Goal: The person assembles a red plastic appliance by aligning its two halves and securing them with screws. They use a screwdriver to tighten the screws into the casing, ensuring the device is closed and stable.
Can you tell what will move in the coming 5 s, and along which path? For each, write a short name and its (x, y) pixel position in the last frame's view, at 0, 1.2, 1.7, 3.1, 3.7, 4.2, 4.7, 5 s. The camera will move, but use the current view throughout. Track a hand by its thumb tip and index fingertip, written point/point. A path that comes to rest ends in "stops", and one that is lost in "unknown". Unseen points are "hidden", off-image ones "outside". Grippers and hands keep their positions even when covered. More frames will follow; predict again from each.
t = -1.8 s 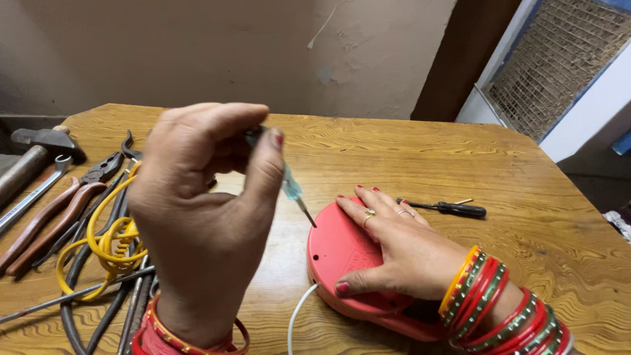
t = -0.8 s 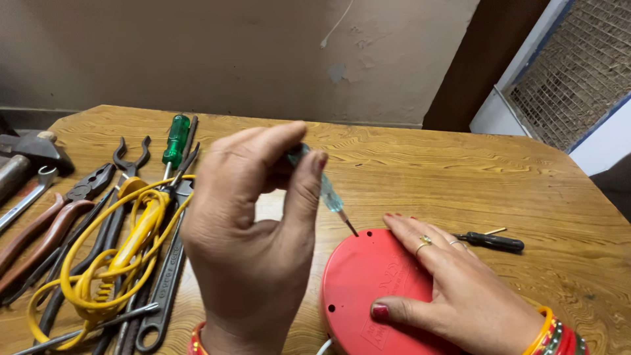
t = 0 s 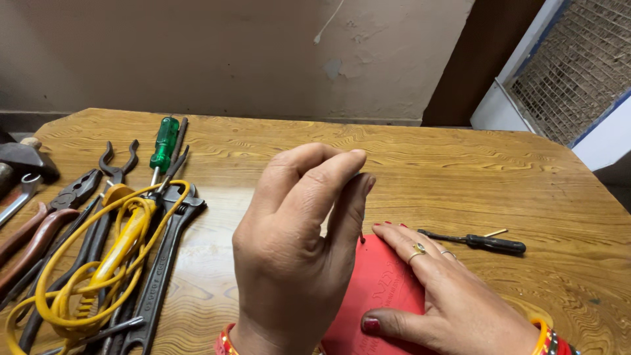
clear blue tester screwdriver: (352, 192) (370, 191) (375, 205) (372, 199) (375, 208) (375, 201) (469, 252) (512, 214)
left hand: (366, 180)/(354, 152) (374, 197)/(373, 157) (395, 208)/(380, 162) (382, 199)/(376, 149) (388, 202)/(387, 161) (378, 204)/(363, 149) (483, 223)/(479, 176) (411, 218)/(387, 176)
right hand: (371, 322)/(385, 227) (369, 326)/(378, 223) (369, 323)/(378, 225) (370, 321)/(370, 228) (368, 320)/(370, 223) (411, 257)/(397, 199) (475, 247)/(452, 202) (516, 220)/(529, 136)

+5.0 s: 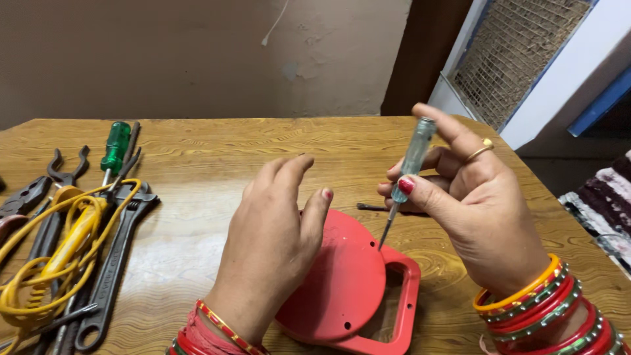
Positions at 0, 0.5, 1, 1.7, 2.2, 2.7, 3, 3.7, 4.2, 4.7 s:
clear blue tester screwdriver: (407, 176) (408, 184) (396, 190) stops
left hand: (326, 188)/(306, 154) (327, 234)/(320, 213) (329, 235)/(322, 210) stops
right hand: (408, 179)/(416, 109) (408, 190)/(413, 127) (400, 192)/(399, 138) (409, 179)/(405, 140) (406, 177)/(407, 132) (406, 178)/(412, 133) (405, 179)/(402, 140) (404, 180)/(404, 143) (402, 181)/(403, 139) (401, 184)/(404, 145)

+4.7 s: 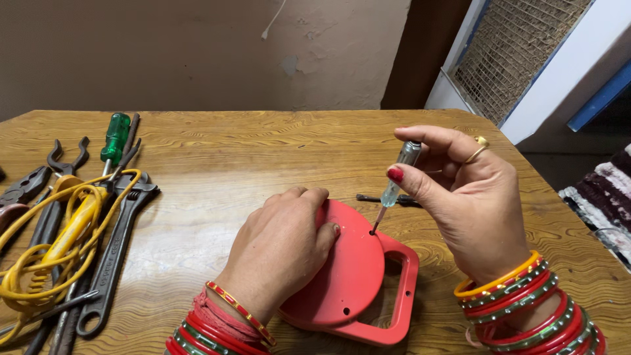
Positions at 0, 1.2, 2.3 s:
clear blue tester screwdriver: (395, 183) (390, 188) (356, 222)
left hand: (331, 225)/(321, 198) (351, 192)/(351, 178) (366, 232)/(368, 166)
right hand: (399, 174)/(403, 135) (406, 168)/(398, 129) (367, 296)/(345, 247)

